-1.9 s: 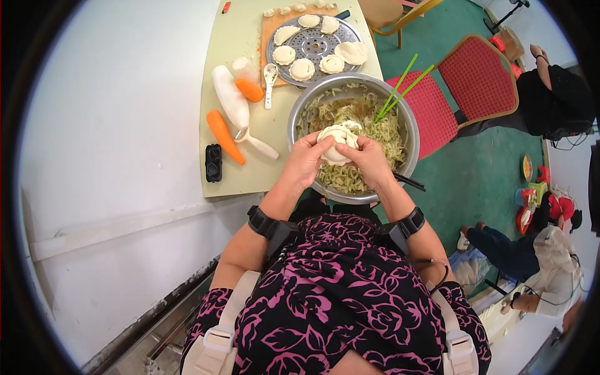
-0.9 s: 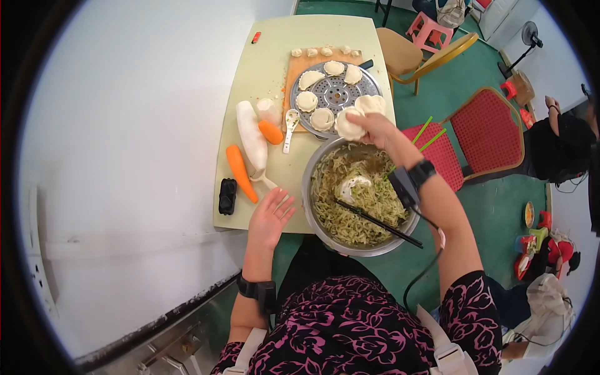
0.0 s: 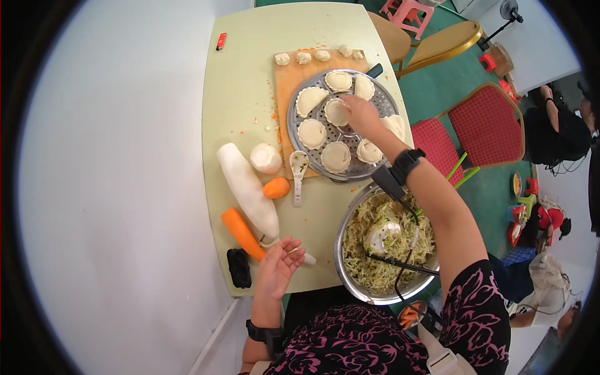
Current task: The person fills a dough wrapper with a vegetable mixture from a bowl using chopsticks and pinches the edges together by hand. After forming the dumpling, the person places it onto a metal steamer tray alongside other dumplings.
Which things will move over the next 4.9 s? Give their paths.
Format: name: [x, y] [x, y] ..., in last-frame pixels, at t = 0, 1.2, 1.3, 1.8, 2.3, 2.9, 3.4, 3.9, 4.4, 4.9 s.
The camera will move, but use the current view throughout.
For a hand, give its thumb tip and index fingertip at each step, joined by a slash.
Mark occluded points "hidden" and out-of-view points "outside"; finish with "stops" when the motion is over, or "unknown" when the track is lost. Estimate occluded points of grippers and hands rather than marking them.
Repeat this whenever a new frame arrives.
flat dough wrapper: [392, 128] [392, 128] [392, 128] [388, 132] [385, 133] [389, 137] [404, 132] [371, 226] [379, 247] [383, 245]
flat dough wrapper: [397, 125] [397, 125] [397, 125] [395, 130] [391, 136] [395, 140] [407, 126] [380, 235] [396, 247] [400, 244]
left hand: [279, 248]/[289, 239] [274, 245]/[289, 235] [275, 245]/[290, 236] [277, 242]/[291, 234] [282, 248]/[294, 241] [284, 248]/[296, 242] [294, 224]/[305, 217] [354, 204]/[379, 196] [373, 234]/[387, 217] [378, 239]/[390, 218]
right hand: [339, 111]/[345, 96] [328, 131]/[333, 104] [332, 121]/[335, 99] [389, 129]/[396, 114] [384, 128]/[386, 117] [396, 130]/[390, 123] [404, 120]/[405, 115] [374, 236]/[372, 214] [398, 228]/[395, 218] [386, 245]/[392, 218]

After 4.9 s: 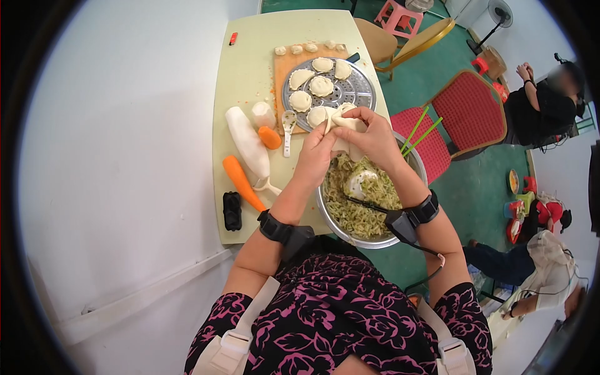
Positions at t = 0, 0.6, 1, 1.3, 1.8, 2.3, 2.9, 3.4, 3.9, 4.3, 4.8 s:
flat dough wrapper: [337, 129] [337, 137] [331, 123] [339, 129] [339, 130] [342, 141] [348, 152] [345, 164] [335, 171] [338, 146] [341, 143]
flat dough wrapper: [353, 137] [357, 139] [359, 126] [359, 127] [366, 126] [368, 133] [373, 142] [372, 155] [362, 162] [374, 156] [361, 166]
left hand: [334, 129]/[343, 118] [331, 119]/[342, 115] [313, 116]/[329, 110] [328, 122]/[340, 115] [326, 120]/[333, 116] [329, 127]/[339, 126] [348, 143]/[352, 140] [352, 163]/[354, 155] [342, 171]/[345, 166] [305, 130]/[331, 129] [345, 143]/[342, 133]
right hand: [339, 130]/[345, 119] [350, 120]/[352, 118] [370, 107]/[365, 104] [346, 122]/[351, 116] [370, 109]/[364, 107] [355, 129]/[354, 126] [363, 129]/[363, 127] [361, 140]/[361, 137] [362, 169]/[362, 155] [363, 144]/[356, 142] [352, 159]/[355, 154]

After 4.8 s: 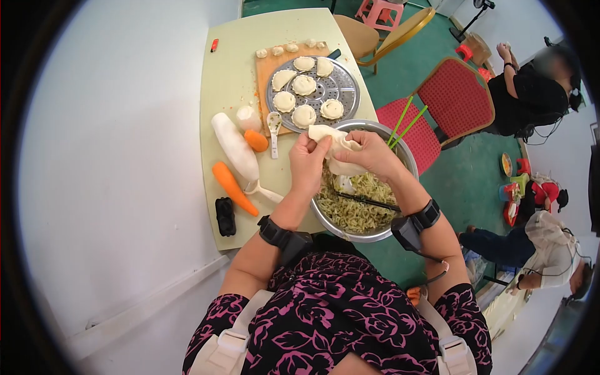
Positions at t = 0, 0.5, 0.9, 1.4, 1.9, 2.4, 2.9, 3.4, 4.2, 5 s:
flat dough wrapper: [323, 140] [322, 138] [298, 130] [305, 128] [294, 121] [287, 135] [296, 144] [300, 153] [293, 165] [351, 151]
flat dough wrapper: [346, 160] [354, 166] [349, 156] [359, 156] [351, 142] [328, 111] [325, 120] [330, 137] [352, 88] [341, 87]
left hand: [329, 139]/[326, 130] [326, 134]/[328, 126] [292, 122]/[292, 112] [294, 117]/[300, 109] [275, 111]/[286, 106] [291, 107]/[301, 113] [311, 122]/[315, 115] [318, 132]/[329, 121] [286, 151]/[289, 143] [347, 137]/[350, 117]
right hand: [336, 154]/[339, 150] [341, 160]/[336, 157] [341, 147]/[336, 149] [353, 146]/[341, 148] [348, 141]/[333, 134] [332, 111]/[319, 95] [340, 109]/[332, 104] [341, 121]/[336, 124] [349, 81]/[353, 80] [364, 142]/[348, 145]

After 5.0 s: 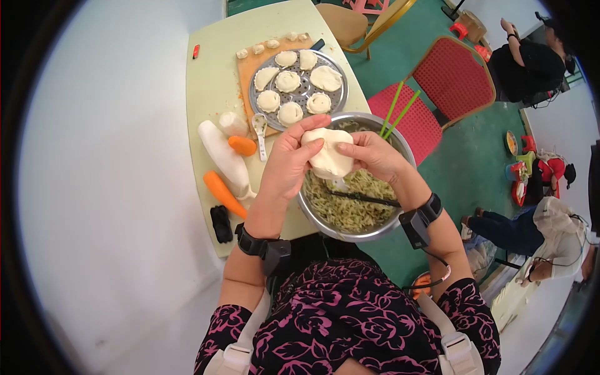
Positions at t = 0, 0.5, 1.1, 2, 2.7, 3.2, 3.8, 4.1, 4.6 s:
flat dough wrapper: [329, 154] [389, 225] [377, 255] [335, 232] [326, 225] [327, 224] [348, 209] [363, 202] [359, 204]
pair of black chopsticks: [372, 200] [372, 200] [372, 200] [367, 180] [417, 216] [419, 213] [434, 210] [423, 213] [446, 216]
left hand: [321, 139]/[324, 116] [372, 220]/[377, 209] [362, 240]/[384, 234] [323, 229]/[330, 216] [313, 221]/[323, 210] [315, 216]/[326, 207] [334, 206]/[343, 194] [345, 199]/[360, 186] [352, 196]/[356, 188]
right hand: [343, 142]/[329, 146] [401, 221]/[394, 214] [388, 231]/[392, 215] [379, 181]/[378, 179] [419, 222]/[417, 216] [428, 212]/[423, 211] [448, 212]/[441, 209] [438, 214]/[432, 213] [458, 215]/[455, 211]

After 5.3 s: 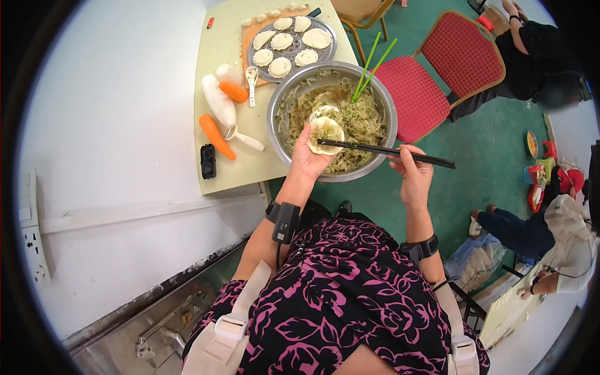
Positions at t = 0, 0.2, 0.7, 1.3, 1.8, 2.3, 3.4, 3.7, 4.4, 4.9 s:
flat dough wrapper: [325, 136] [324, 139] [327, 141] [325, 145] [330, 150] [333, 148] [306, 144] [323, 146] [348, 156] [348, 158]
pair of black chopsticks: [387, 152] [395, 149] [441, 172] [442, 165] [498, 168] [512, 206] [406, 154] [424, 165] stops
left hand: [310, 124]/[325, 120] [308, 125]/[323, 121] [312, 131]/[325, 124] [312, 134]/[326, 129] [318, 135]/[336, 134] [322, 133]/[335, 133] [297, 132]/[311, 127] [312, 133]/[328, 128] [335, 139]/[352, 137] [338, 143]/[353, 140]
right hand: [406, 149]/[402, 145] [419, 148]/[416, 143] [401, 163]/[401, 160] [421, 160]/[418, 156] [425, 161]/[420, 156] [400, 197]/[399, 193] [390, 145]/[390, 141] [392, 172]/[391, 173] [364, 177]/[368, 167] [362, 180]/[362, 170]

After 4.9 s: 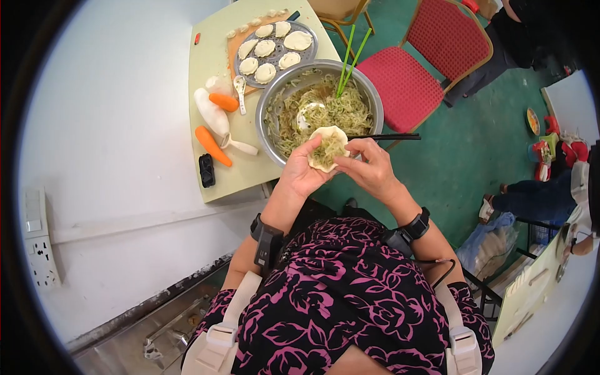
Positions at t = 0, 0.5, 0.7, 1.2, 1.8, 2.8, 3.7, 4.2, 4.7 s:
flat dough wrapper: [328, 149] [330, 152] [332, 156] [334, 153] [340, 155] [340, 143] [341, 140] [340, 145] [335, 129]
left hand: [317, 136]/[333, 131] [329, 143]/[337, 135] [332, 144]/[341, 138] [338, 143]/[347, 141] [338, 143]/[344, 131] [330, 136]/[341, 129] [333, 132]/[339, 122] [336, 143]/[343, 132] [321, 120]/[337, 117]
right hand: [344, 169]/[341, 158] [345, 166]/[340, 157] [344, 157]/[342, 146] [343, 153]/[342, 144] [347, 149]/[345, 140] [341, 152]/[338, 129] [344, 145]/[341, 125] [341, 149]/[343, 135] [339, 125]/[344, 124]

